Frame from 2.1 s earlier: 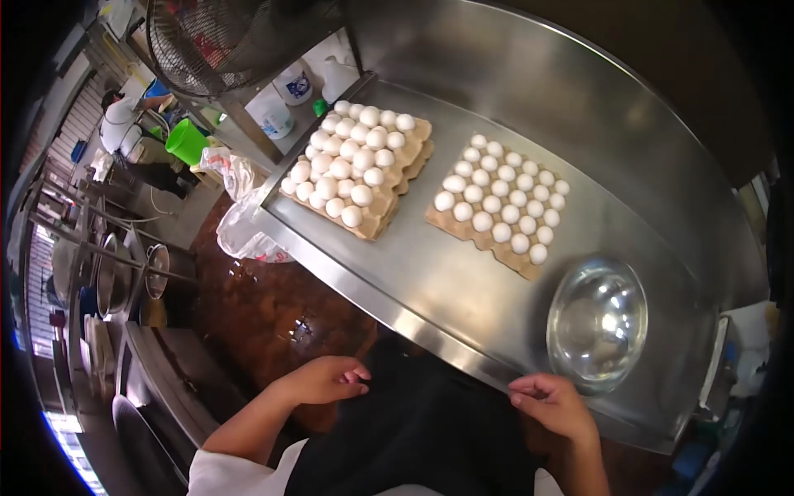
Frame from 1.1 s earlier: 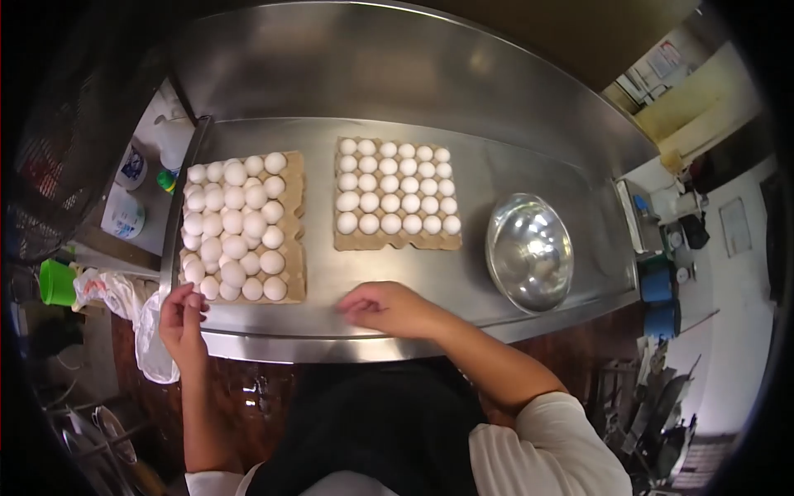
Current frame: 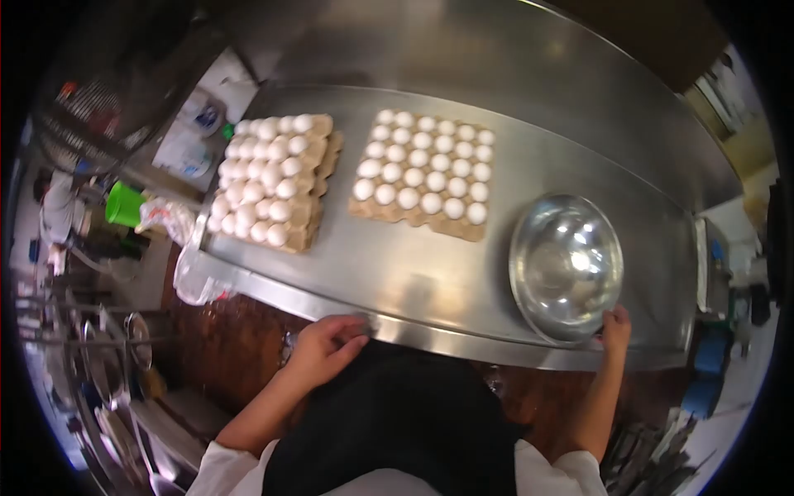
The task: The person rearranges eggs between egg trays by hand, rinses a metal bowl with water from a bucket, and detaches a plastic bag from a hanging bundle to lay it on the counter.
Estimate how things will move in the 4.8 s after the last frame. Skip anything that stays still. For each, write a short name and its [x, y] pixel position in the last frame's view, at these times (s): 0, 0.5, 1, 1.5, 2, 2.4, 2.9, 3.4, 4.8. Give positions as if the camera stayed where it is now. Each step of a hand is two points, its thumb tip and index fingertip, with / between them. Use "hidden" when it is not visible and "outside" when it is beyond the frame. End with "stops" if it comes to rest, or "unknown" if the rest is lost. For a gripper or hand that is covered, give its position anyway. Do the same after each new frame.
cardboard tray heaped with white eggs: [268, 181] [268, 181] [275, 182] [279, 183] [272, 181] [274, 186] [278, 184] [282, 183] [281, 149]
left hand: [363, 342]/[360, 323] [251, 259]/[241, 239] [208, 190]/[215, 200] [216, 179]/[224, 193] [214, 170]/[224, 185] [212, 179]/[222, 182] [214, 180]/[224, 180] [214, 185]/[222, 186] [200, 149]/[206, 149]
right hand: [608, 311]/[613, 306] [368, 262]/[367, 242] [298, 177]/[315, 183] [299, 177]/[307, 181] [290, 166]/[310, 178] [294, 168]/[307, 184] [307, 170]/[311, 186] [314, 162]/[323, 169] [317, 122]/[325, 132]

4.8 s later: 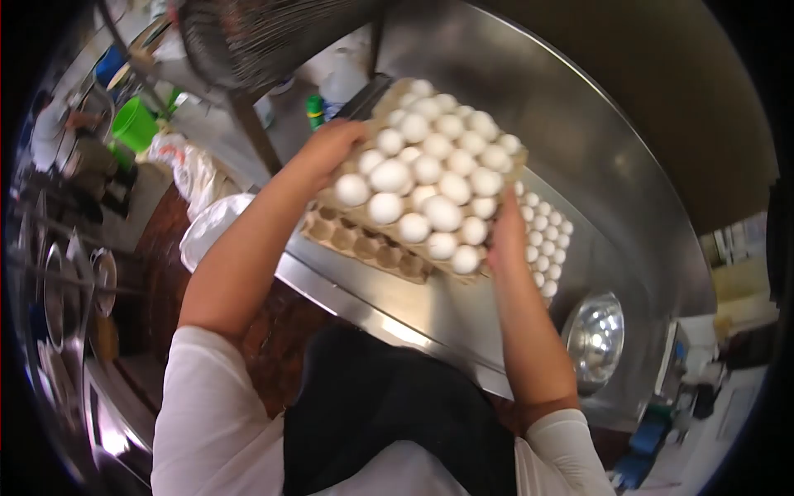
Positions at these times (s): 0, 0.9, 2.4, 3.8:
cardboard tray heaped with white eggs: [433, 174] [397, 191] [395, 190] [412, 177]
left hand: [366, 133]/[369, 136] [335, 174]/[338, 167] [332, 155]/[334, 165] [349, 133]/[350, 141]
right hand: [512, 185]/[492, 185] [467, 199]/[455, 208] [467, 198]/[455, 201] [485, 197]/[477, 198]

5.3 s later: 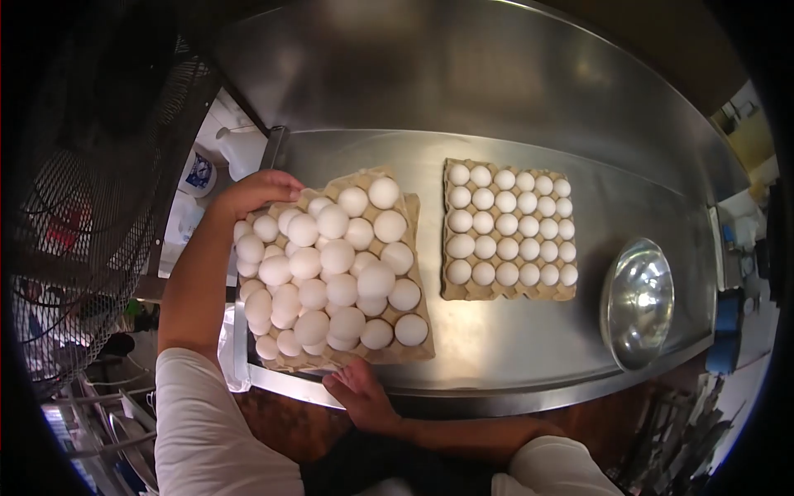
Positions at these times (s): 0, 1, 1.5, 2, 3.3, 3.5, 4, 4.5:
cardboard tray heaped with white eggs: [328, 270] [331, 278] [330, 278] [329, 277] [324, 270] [330, 279] [329, 281] [334, 294]
left hand: [296, 199]/[304, 195] [238, 285]/[235, 274] [249, 299]/[264, 294] [244, 265]/[262, 267] [238, 248]/[267, 246] [251, 248]/[271, 247] [244, 266]/[265, 268] [256, 317]/[237, 295]
right hand: [327, 381]/[339, 377] [328, 368]/[334, 365] [447, 296]/[430, 297] [415, 253]/[401, 255] [417, 222]/[399, 229] [410, 252]/[404, 261] [427, 258]/[413, 265] [452, 311]/[452, 292]

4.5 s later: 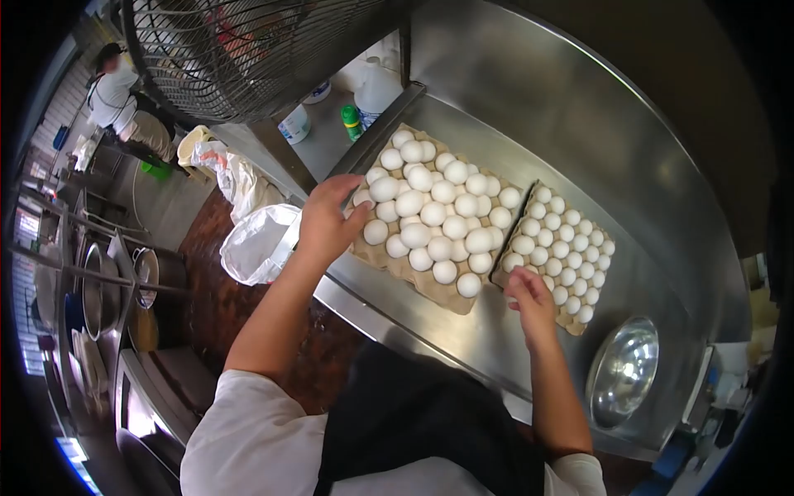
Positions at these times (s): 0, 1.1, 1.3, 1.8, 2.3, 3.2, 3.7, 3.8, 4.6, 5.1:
left hand: [364, 207]/[359, 180] [446, 175]/[451, 150] [448, 180]/[458, 169] [439, 177]/[440, 158] [476, 196]/[475, 177] [386, 204]/[380, 180] [419, 261]/[409, 231] [417, 261]/[408, 229] [422, 250]/[411, 225] [414, 275]/[403, 252]
right hand: [512, 280]/[514, 270] [538, 305]/[535, 295] [529, 302]/[526, 290] [548, 314]/[545, 303] [539, 318]/[536, 305] [526, 330]/[524, 318] [526, 329]/[524, 316] [523, 328]/[521, 315] [525, 308]/[524, 294] [473, 194]/[462, 174]

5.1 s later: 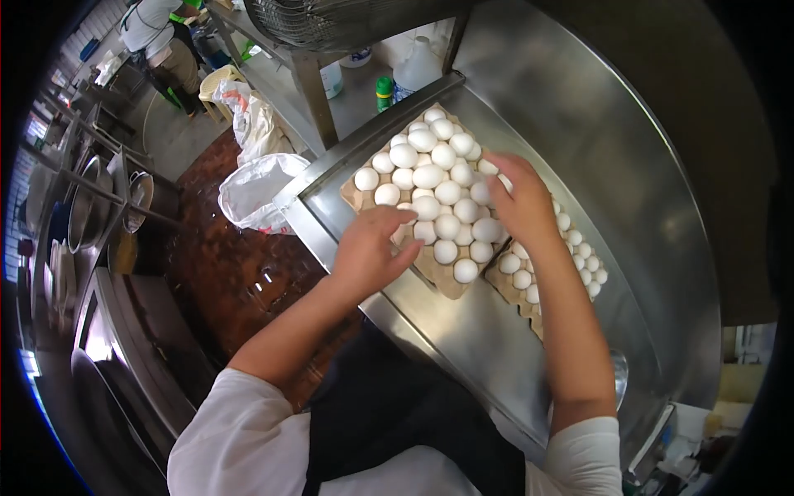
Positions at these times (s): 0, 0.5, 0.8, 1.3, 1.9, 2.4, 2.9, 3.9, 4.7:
white egg: [486, 229] [486, 229] [486, 229] [486, 229] [486, 229] [486, 229] [486, 230] [479, 160] [479, 159]
left hand: [418, 243]/[413, 217] [408, 290]/[407, 271] [417, 294]/[418, 278] [421, 304]/[422, 287] [424, 310]/[426, 294] [425, 314]/[425, 299] [432, 318]/[434, 301] [400, 304]/[399, 289] [423, 310]/[425, 293]
right hand: [494, 179]/[488, 158] [489, 175]/[476, 167] [478, 196]/[464, 185] [472, 210]/[455, 192] [490, 225]/[473, 212] [531, 198]/[514, 184] [493, 243]/[498, 217] [472, 163]/[482, 152] [474, 195]/[492, 188]

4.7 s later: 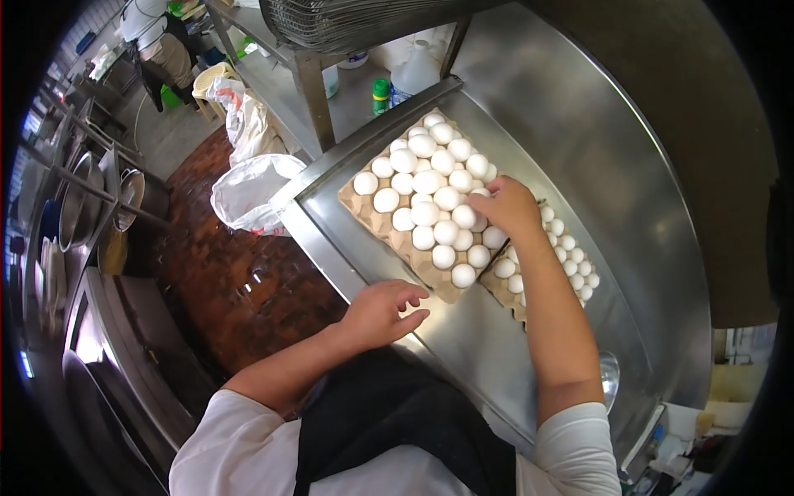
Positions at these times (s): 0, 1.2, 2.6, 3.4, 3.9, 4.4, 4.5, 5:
white egg: hidden [387, 203] [389, 177] stops
left hand: [423, 314]/[424, 298] [398, 225]/[387, 194] [388, 190]/[386, 165] [399, 172]/[399, 144] [447, 328]/[462, 297] [450, 329]/[465, 288] stops
right hand: [473, 202]/[490, 194] [475, 237]/[486, 221] [518, 306]/[523, 295] [522, 323]/[527, 312] [513, 320]/[517, 309] [512, 327]/[516, 316] stops

